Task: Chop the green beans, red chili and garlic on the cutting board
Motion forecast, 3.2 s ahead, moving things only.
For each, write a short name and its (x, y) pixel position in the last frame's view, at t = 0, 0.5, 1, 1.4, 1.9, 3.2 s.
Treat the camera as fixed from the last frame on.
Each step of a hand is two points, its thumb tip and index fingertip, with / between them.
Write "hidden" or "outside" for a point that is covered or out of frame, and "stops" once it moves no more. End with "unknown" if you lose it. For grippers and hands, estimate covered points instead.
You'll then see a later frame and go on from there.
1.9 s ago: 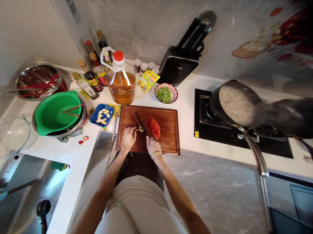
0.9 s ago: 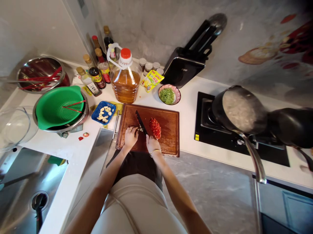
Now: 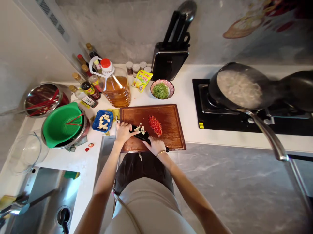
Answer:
black cleaver: (143, 136) (142, 136) (142, 135) (143, 126) (141, 125) (143, 127)
left hand: (138, 130)/(131, 131) (145, 130)/(140, 132) (129, 117)/(131, 118) (132, 124)/(133, 125) (137, 114)/(134, 110) (138, 114)/(134, 110)
right hand: (144, 141)/(149, 140) (144, 141)/(149, 140) (150, 142)/(154, 143) (149, 136)/(151, 139) (147, 134)/(150, 138) (148, 134)/(151, 136)

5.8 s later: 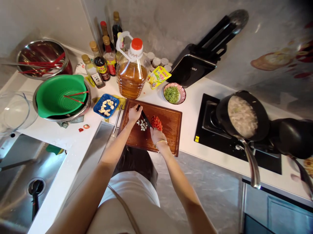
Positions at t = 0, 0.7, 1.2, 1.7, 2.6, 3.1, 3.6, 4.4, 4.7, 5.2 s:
black cleaver: (146, 120) (147, 120) (146, 120) (143, 122) (139, 121) (152, 126) (153, 134) (150, 141) (151, 145) (174, 133)
right hand: (151, 128)/(153, 132) (152, 127)/(154, 131) (148, 129)/(150, 133) (146, 130)/(147, 134) (138, 129)/(140, 132) (157, 130)/(151, 137) (159, 138)/(154, 148) (150, 149)/(152, 146) (158, 157)/(159, 154) (173, 147)/(176, 147)

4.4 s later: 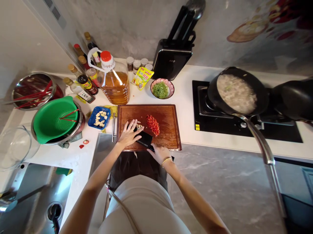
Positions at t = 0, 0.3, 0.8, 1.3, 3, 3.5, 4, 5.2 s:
black cleaver: (147, 141) (149, 145) (170, 128) (167, 121) hidden hidden hidden (162, 121)
chrome faucet lever: hidden hidden hidden hidden outside outside outside (1, 203)
left hand: (141, 136)/(144, 127) (138, 127)/(140, 120) (139, 131)/(140, 127) (117, 129)/(126, 124) outside unknown
right hand: (148, 149)/(151, 145) (158, 155)/(160, 152) (173, 142)/(177, 141) (167, 130)/(170, 129) unknown

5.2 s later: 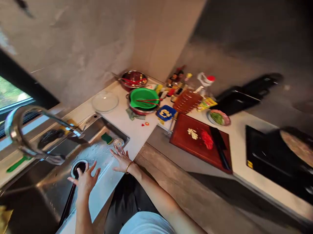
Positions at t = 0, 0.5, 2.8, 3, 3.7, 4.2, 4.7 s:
red chili scraps: (145, 124) (145, 124) (126, 132) (106, 170) hidden hidden hidden
left hand: (97, 169)/(96, 168) (127, 164)/(123, 159) (112, 170)/(112, 164) (112, 225)/(108, 216) outside outside outside
right hand: (113, 170)/(110, 153) (177, 197)/(175, 185) (124, 134)/(123, 133) (102, 174)/(102, 172) unknown

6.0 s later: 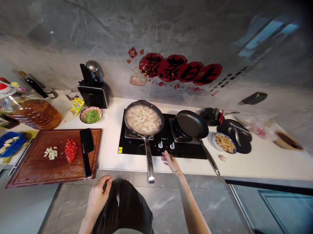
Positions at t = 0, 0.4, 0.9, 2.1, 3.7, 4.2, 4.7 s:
steel slotted skimmer: (93, 69) (93, 69) (93, 69) (93, 69) (93, 69) (93, 69) (77, 78)
left hand: (110, 180)/(111, 178) (104, 179)/(105, 177) (86, 181)/(88, 178) outside unknown

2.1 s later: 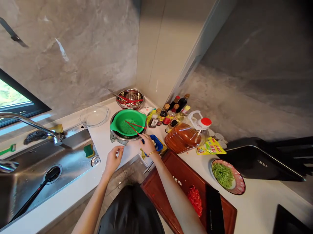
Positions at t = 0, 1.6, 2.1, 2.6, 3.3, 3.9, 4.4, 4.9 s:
steel slotted skimmer: (308, 156) (308, 156) (308, 156) outside outside outside hidden hidden
right hand: (140, 140)/(138, 134) (136, 114)/(135, 110) outside unknown

